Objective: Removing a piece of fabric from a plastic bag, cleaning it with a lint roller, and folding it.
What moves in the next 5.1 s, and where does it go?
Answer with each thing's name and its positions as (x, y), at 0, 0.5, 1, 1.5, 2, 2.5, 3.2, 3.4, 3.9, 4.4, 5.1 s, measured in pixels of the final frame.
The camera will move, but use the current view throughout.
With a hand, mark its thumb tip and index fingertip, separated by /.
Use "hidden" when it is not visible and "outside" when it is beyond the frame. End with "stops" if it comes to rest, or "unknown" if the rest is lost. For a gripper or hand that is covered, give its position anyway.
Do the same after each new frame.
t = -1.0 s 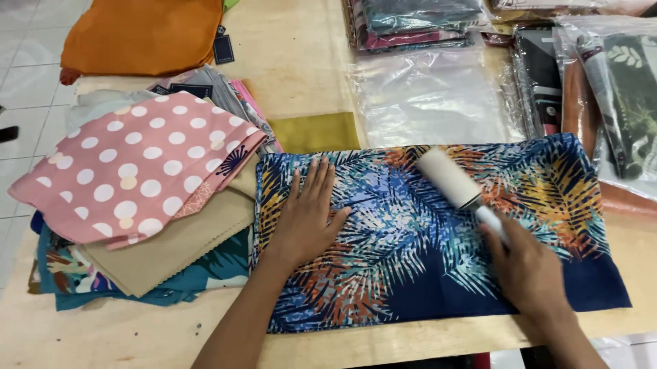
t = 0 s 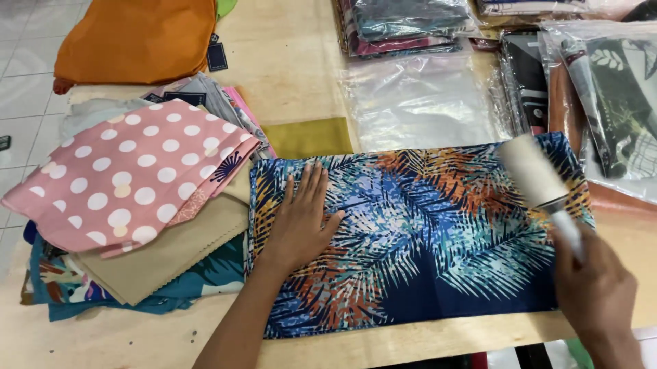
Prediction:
white lint roller: (541, 187) (465, 233) (482, 239) (393, 332) (364, 303) (330, 301) (310, 328) (342, 315) (483, 292) (603, 233) (464, 304)
left hand: (344, 212)/(326, 169) (344, 211)/(326, 169) (337, 204)/(324, 167) (316, 203)/(318, 172) (314, 204)/(315, 174) (315, 204)/(314, 174) (316, 204)/(317, 173) (317, 205)/(316, 174) (369, 271)/(365, 213) (369, 274)/(367, 218) (426, 331)/(419, 291)
right hand: (557, 236)/(575, 223) (489, 291)/(501, 272) (500, 297)/(517, 277) (449, 328)/(436, 314) (417, 290)/(402, 278) (379, 300)/(368, 286) (369, 318)/(348, 311) (391, 340)/(389, 309) (520, 353)/(518, 330) (624, 300)/(640, 277) (488, 355)/(500, 333)

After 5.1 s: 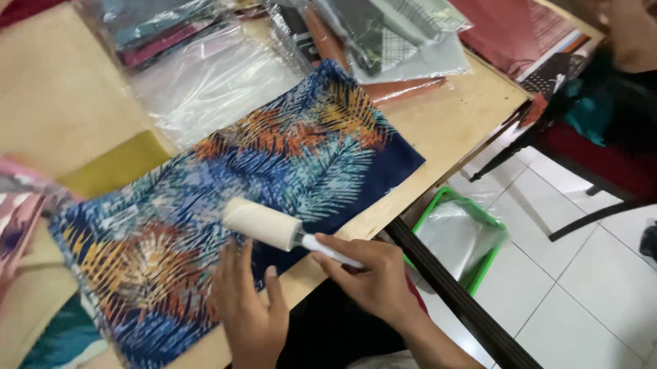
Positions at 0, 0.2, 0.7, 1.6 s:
white lint roller: (279, 230) (311, 217) (274, 250) (351, 207)
left hand: (270, 270)/(247, 242) (281, 267)/(247, 237) (248, 273)/(215, 244) (250, 277)/(211, 250)
right hand: (318, 257)/(317, 235) (350, 244)/(353, 226) (316, 278)/(317, 264) (378, 276)/(366, 264)

